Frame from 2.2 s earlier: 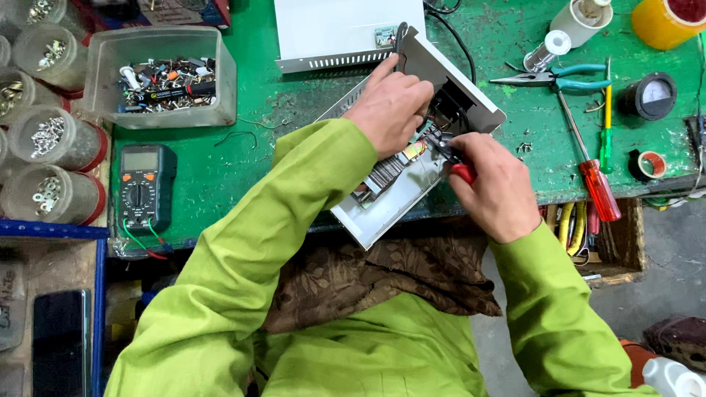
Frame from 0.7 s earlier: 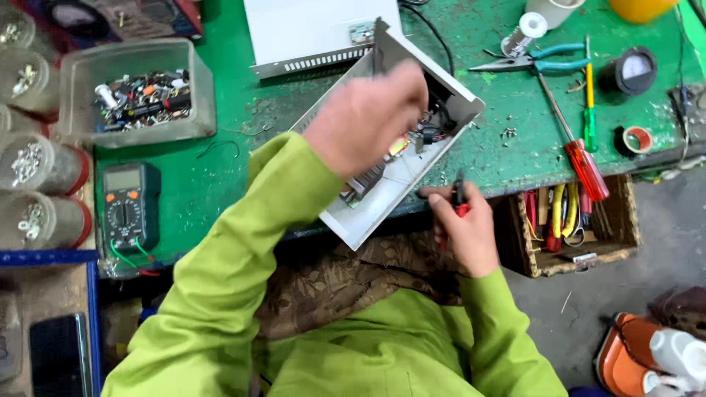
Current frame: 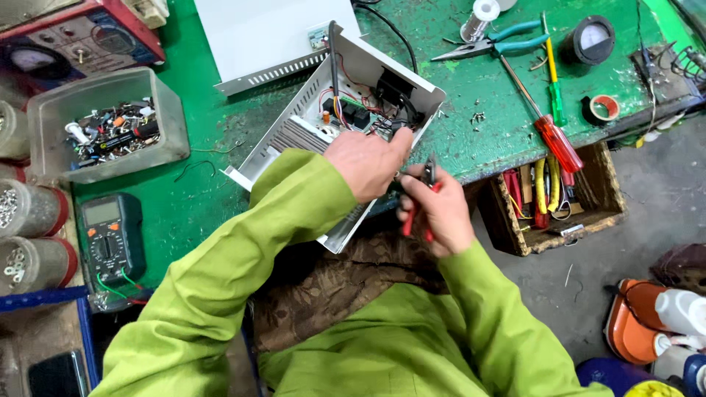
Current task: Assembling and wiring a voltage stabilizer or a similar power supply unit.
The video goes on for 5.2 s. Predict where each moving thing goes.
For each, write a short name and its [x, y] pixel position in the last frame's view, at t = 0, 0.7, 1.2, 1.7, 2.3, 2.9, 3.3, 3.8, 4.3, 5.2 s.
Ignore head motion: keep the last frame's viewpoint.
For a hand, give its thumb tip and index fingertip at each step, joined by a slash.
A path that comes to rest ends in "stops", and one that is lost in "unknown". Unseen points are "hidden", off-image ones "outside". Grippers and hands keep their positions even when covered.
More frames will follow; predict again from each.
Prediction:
red-handled wire cutters: [425, 196] [511, 211] [564, 86] [460, 275] [401, 99] [340, 73] [306, 59] [304, 96] hidden hidden
open white stabilizer chassis with transformer: [342, 135] [342, 135] [342, 135] [334, 142] [326, 137] [320, 148] [320, 146] [316, 144] [319, 142] [325, 146]
bent white cable tie offcut: hidden [463, 217] [435, 101] outside stops
left hand: [395, 165]/[393, 153] [399, 212]/[411, 215] unknown
right hand: [403, 179]/[406, 171] [479, 220]/[476, 208] [542, 71]/[531, 94] [443, 284]/[430, 242] [401, 107]/[392, 84] [308, 88]/[322, 92] [320, 50]/[333, 53] [314, 85]/[319, 83] [304, 97]/[312, 91] [309, 96]/[316, 94]

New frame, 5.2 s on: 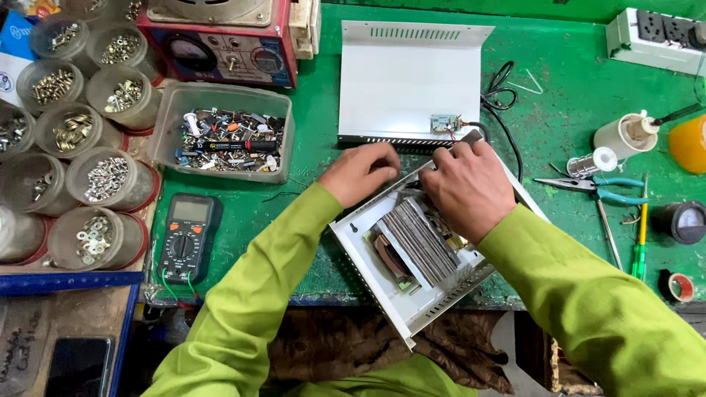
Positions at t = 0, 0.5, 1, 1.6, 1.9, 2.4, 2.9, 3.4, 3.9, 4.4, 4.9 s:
red-handled wire cutters: hidden [466, 186] [437, 193] [420, 187] [430, 186] [432, 180] [550, 246] [515, 282] [554, 325] [561, 384] outside
open white stabilizer chassis with transformer: [432, 237] [436, 239] [436, 241] [435, 241] [432, 242] [432, 242] [437, 235] [444, 236] [450, 236] stops
short white cable tie offcut: hidden hidden [391, 169] [393, 172] [374, 134] [382, 149] [388, 162] [396, 166] [386, 162] hidden hidden
left hand: [397, 176]/[401, 170] [403, 201]/[419, 204] [401, 178]/[409, 176] [404, 181]/[411, 175] [389, 154]/[396, 149] [394, 181]/[391, 184] [388, 174]/[374, 180] [392, 184]/[382, 189] [379, 178]/[376, 181] [368, 184]/[364, 178] [374, 171]/[366, 169]
right hand: [432, 185]/[438, 184] [482, 189]/[483, 189] [451, 190]/[456, 194] [430, 191]/[437, 191] [445, 187]/[448, 187] [443, 197]/[440, 180] [531, 252]/[528, 223] [499, 289]/[498, 270] [530, 317]/[521, 291] [541, 371]/[536, 353] [549, 385]/[545, 367]

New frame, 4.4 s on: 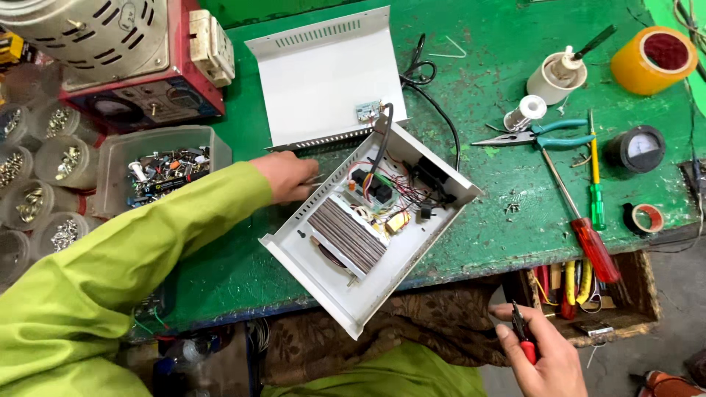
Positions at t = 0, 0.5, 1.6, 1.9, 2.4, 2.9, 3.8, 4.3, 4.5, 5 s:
red-handled wire cutters: [524, 339] [537, 352] hidden hidden [351, 172] [575, 259] [547, 320] [576, 314] [567, 293] hidden
left hand: [305, 186]/[302, 181] [304, 173]/[300, 172] [316, 185]/[321, 178] [314, 185]/[319, 179] [277, 164]/[286, 161] [284, 97]/[274, 93] [376, 179]/[360, 174] [380, 171]/[373, 164] [378, 179]/[366, 147] [392, 210]/[364, 159]
right hand: [502, 330]/[499, 313] [514, 341]/[509, 325] [353, 179]/[346, 185] [346, 185]/[342, 182] [369, 164]/[352, 167] [529, 247]/[512, 189] [523, 305]/[527, 275] [566, 314]/[573, 290] [560, 301]/[572, 287] [545, 275]/[555, 272]

